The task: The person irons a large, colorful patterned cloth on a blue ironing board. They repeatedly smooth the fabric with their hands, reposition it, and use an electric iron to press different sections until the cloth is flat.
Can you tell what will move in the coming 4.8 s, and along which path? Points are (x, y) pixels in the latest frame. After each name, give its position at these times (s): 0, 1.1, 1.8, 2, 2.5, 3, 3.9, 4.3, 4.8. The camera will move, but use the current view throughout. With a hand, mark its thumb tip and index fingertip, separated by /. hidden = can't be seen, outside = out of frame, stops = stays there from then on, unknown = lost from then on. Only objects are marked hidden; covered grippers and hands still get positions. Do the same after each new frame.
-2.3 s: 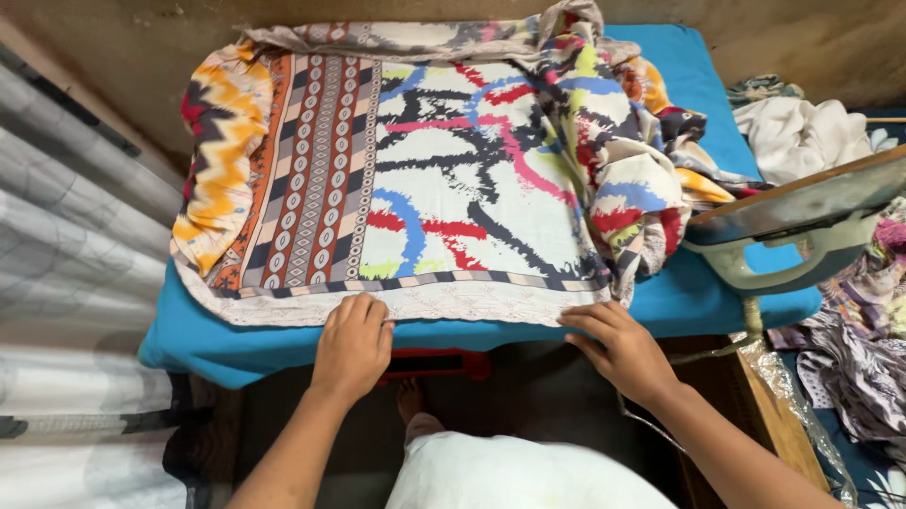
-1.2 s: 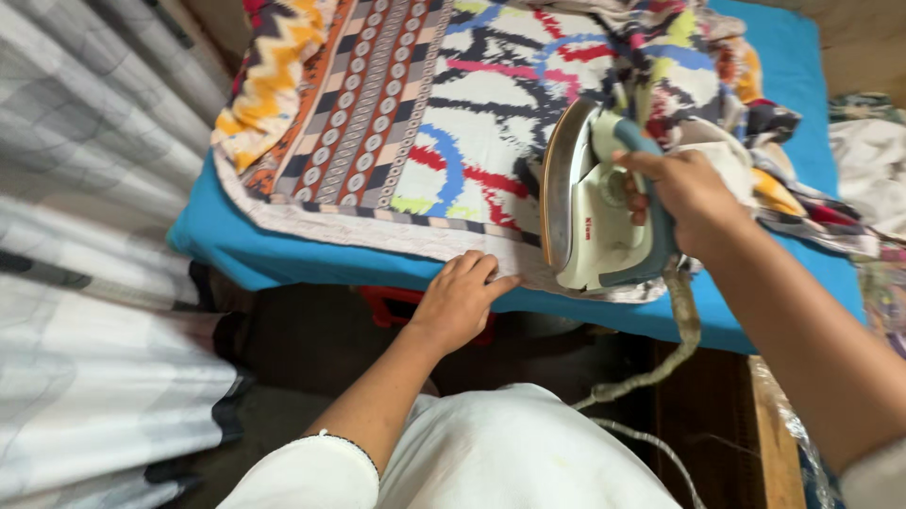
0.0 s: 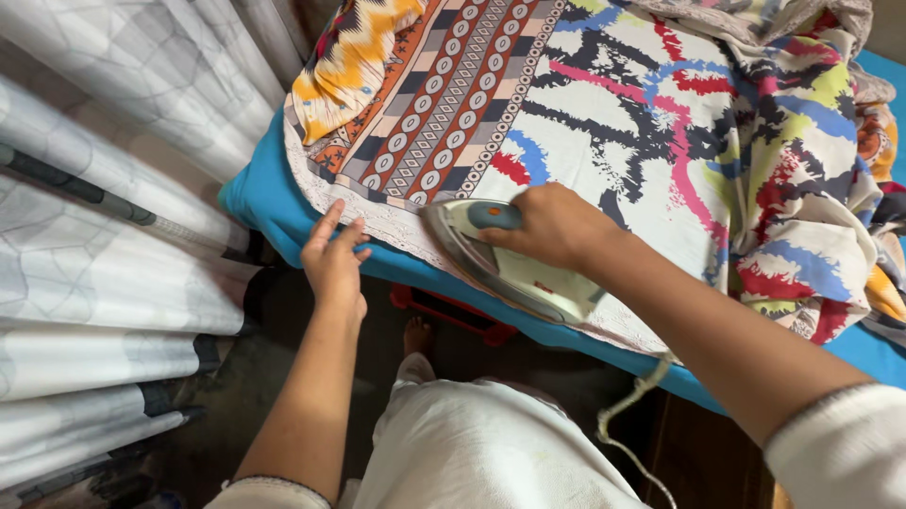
electric iron: (517, 257) (494, 269) (629, 355) (543, 306) (424, 235) (539, 224) (614, 125) (636, 203) (698, 130)
left hand: (362, 223)/(345, 201) (385, 250)/(382, 245) (420, 283)/(419, 280) (384, 279)/(383, 273) (312, 230)/(342, 230) (433, 176)/(410, 147) (504, 169)/(516, 131) (560, 88)/(571, 70) (543, 218)/(564, 187)
right hand: (485, 242)/(520, 237) (472, 257)/(500, 245) (615, 344)/(634, 333) (522, 294)/(549, 283) (395, 214)/(431, 202) (518, 195)/(559, 212) (609, 93)/(635, 125) (643, 217)/(659, 258) (697, 113)/(719, 146)

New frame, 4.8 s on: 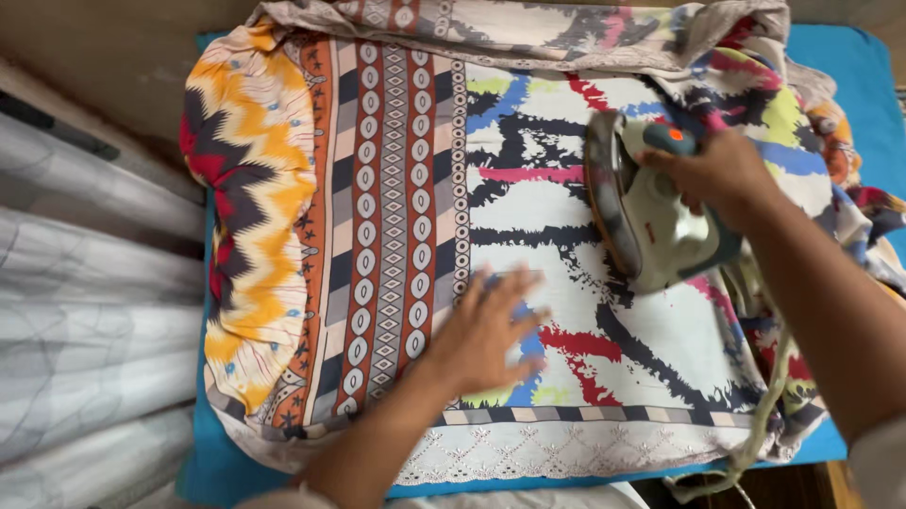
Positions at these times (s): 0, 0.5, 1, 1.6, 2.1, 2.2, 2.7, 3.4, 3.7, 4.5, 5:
colorful patterned cloth: (517, 240) (517, 240) (508, 263) (529, 257) (530, 256) (525, 254) (505, 278) (519, 223) stops
electric iron: (658, 198) (601, 153) (586, 177) (578, 269) (597, 273) (596, 228) (588, 179) (605, 246) (634, 164) (635, 221) (586, 150)
left hand: (542, 365)/(545, 311) (530, 446)/(534, 425) (509, 459)/(516, 444) (510, 403)/(517, 394) (512, 446)/(533, 443) (507, 445)/(530, 445) (480, 492)/(500, 462) (499, 135)/(507, 116) (474, 103)/(474, 82) (543, 102)/(551, 82) (454, 70)/(451, 76)
right hand: (643, 163)/(678, 187) (577, 135)/(624, 131) (549, 147)/(614, 158) (555, 279)/(587, 244) (569, 260)/(610, 248) (573, 209)/(618, 205) (557, 168)/(589, 148) (589, 228)/(637, 232) (614, 131)/(662, 152) (608, 197)/(661, 228) (559, 152)/(597, 133)

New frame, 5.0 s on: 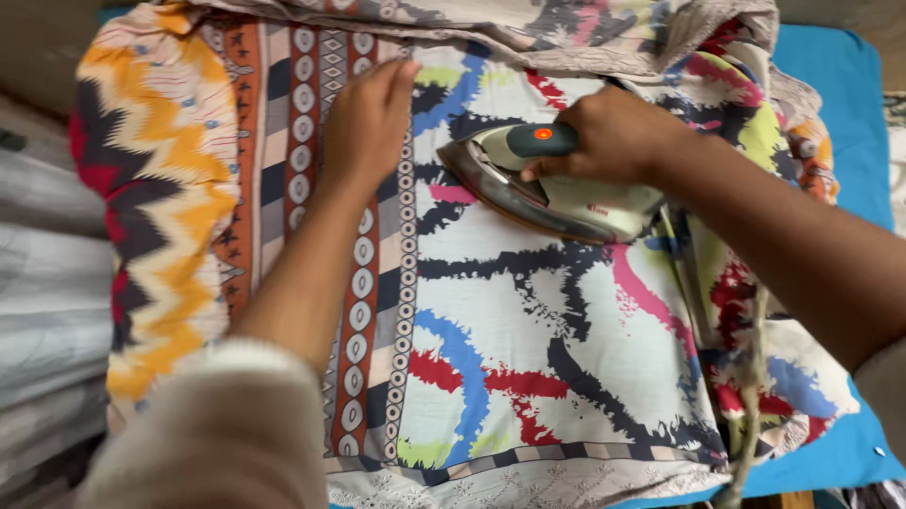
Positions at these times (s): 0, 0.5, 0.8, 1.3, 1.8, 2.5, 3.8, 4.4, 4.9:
colorful patterned cloth: (474, 262) (474, 262) (456, 305) (438, 280) (410, 325) (432, 308) (455, 304) (448, 303) (460, 384)
electric iron: (559, 181) (463, 119) (389, 250) (337, 471) (474, 333) (408, 429) (475, 347) (440, 410) (499, 475)
left hand: (409, 76)/(410, 77) (269, 221)/(262, 186) (181, 261)/(194, 224) (217, 390)/(211, 341) outside (281, 480)/(193, 505) outside/(554, 504) outside outside
right hand: (528, 184)/(575, 159) (384, 83)/(430, 83) (332, 255)/(386, 222) outside/(357, 455) (437, 325)/(500, 311) (343, 438)/(416, 380) (441, 358)/(477, 290) (432, 438)/(455, 368) (468, 499)/(522, 436)

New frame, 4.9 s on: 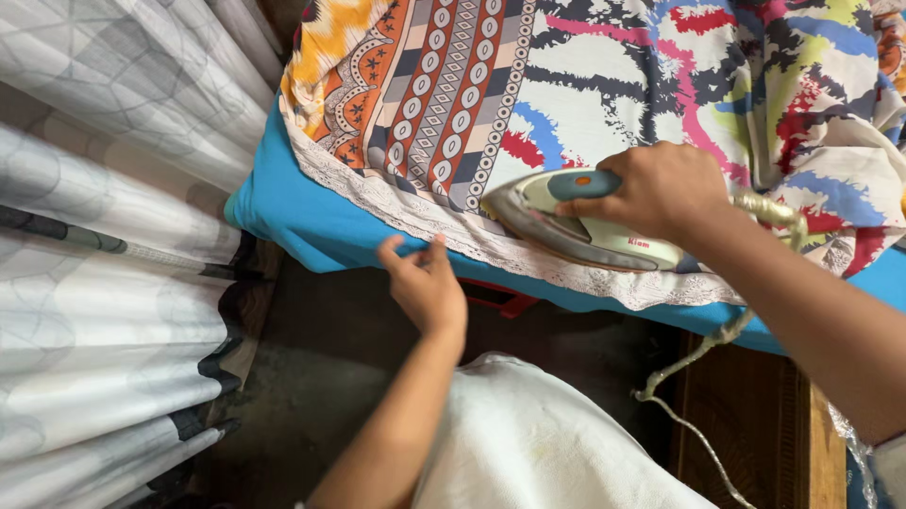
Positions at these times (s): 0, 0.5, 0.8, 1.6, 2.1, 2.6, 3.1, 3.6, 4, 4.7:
colorful patterned cloth: (587, 113) (592, 122) (621, 158) (621, 158) (621, 158) (621, 158) (621, 158) (621, 158) (621, 158) (632, 145)
electric iron: (587, 219) (565, 237) (523, 255) (572, 294) (773, 410) outside outside outside outside hidden
left hand: (441, 236)/(402, 236) (426, 247)/(426, 243) (422, 264)/(394, 221) (392, 170)/(425, 163) (608, 300)/(625, 253) (777, 358)/(795, 312) (826, 365)/(834, 321) (811, 351)/(817, 316) (705, 267)/(712, 243) (369, 118)/(303, 113)
right hand: (562, 218)/(611, 201) (544, 237)/(587, 218) (500, 254)/(547, 235) (537, 297)/(590, 298) (783, 391)/(792, 406) outside outside outside outside (528, 289)/(538, 231)

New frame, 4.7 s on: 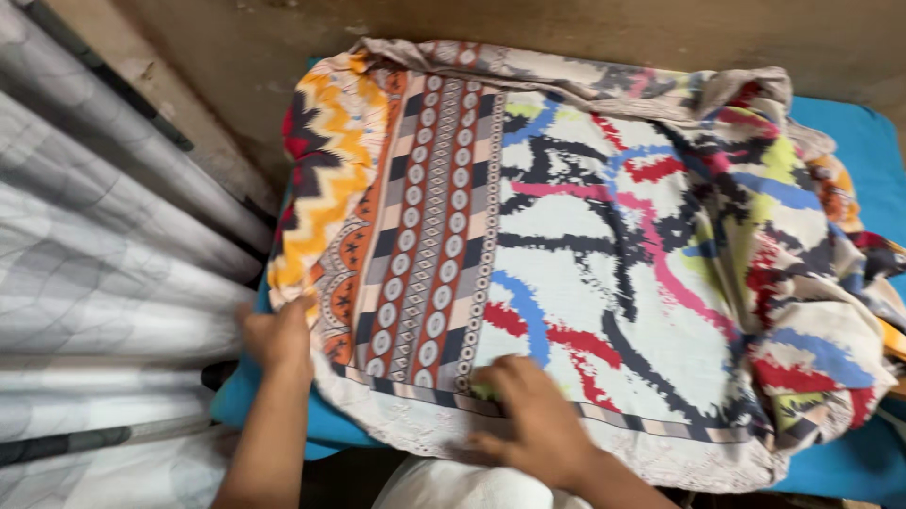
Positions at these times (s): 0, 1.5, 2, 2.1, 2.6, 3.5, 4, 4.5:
colorful patterned cloth: (559, 254) (569, 221) (579, 187) (576, 185) (570, 198) (599, 184) (647, 176) (644, 85)
left hand: (311, 288)/(249, 293) (430, 229)/(436, 235) (660, 273)/(658, 228) (631, 256)/(633, 216) (393, 218)/(406, 203) (427, 135)/(426, 122) (432, 33)/(437, 38) outside
right hand: (481, 442)/(480, 383) (819, 211)/(793, 216) (675, 252)/(665, 247) (657, 287)/(654, 274) (669, 249)/(656, 237) (630, 175)/(621, 158) (673, 169)/(666, 175) (758, 154)/(736, 143)

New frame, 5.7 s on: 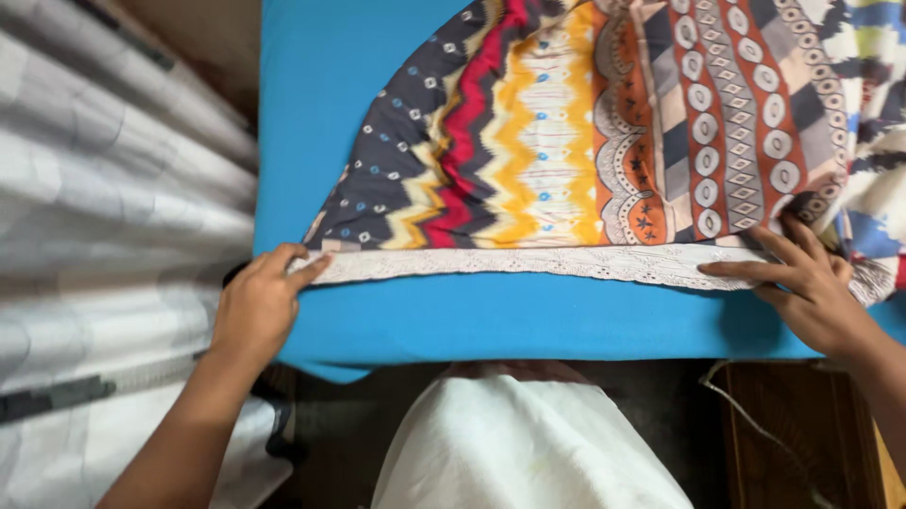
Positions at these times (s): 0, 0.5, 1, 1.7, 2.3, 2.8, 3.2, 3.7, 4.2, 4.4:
colorful patterned cloth: (623, 141) (627, 122) (632, 124) (631, 133) (643, 144) (614, 120) (611, 124) (627, 108) (620, 99) (620, 99)
left hand: (282, 291)/(327, 258) (349, 227)/(305, 198) (346, 249)/(319, 220) outside outside outside outside outside (362, 1)/outside (360, 100)/(333, 84)
right hand: (753, 288)/(715, 272) (698, 280)/(672, 252) (710, 292)/(695, 273) outside (663, 7)/(661, 16) outside outside outside (705, 6)/outside outside

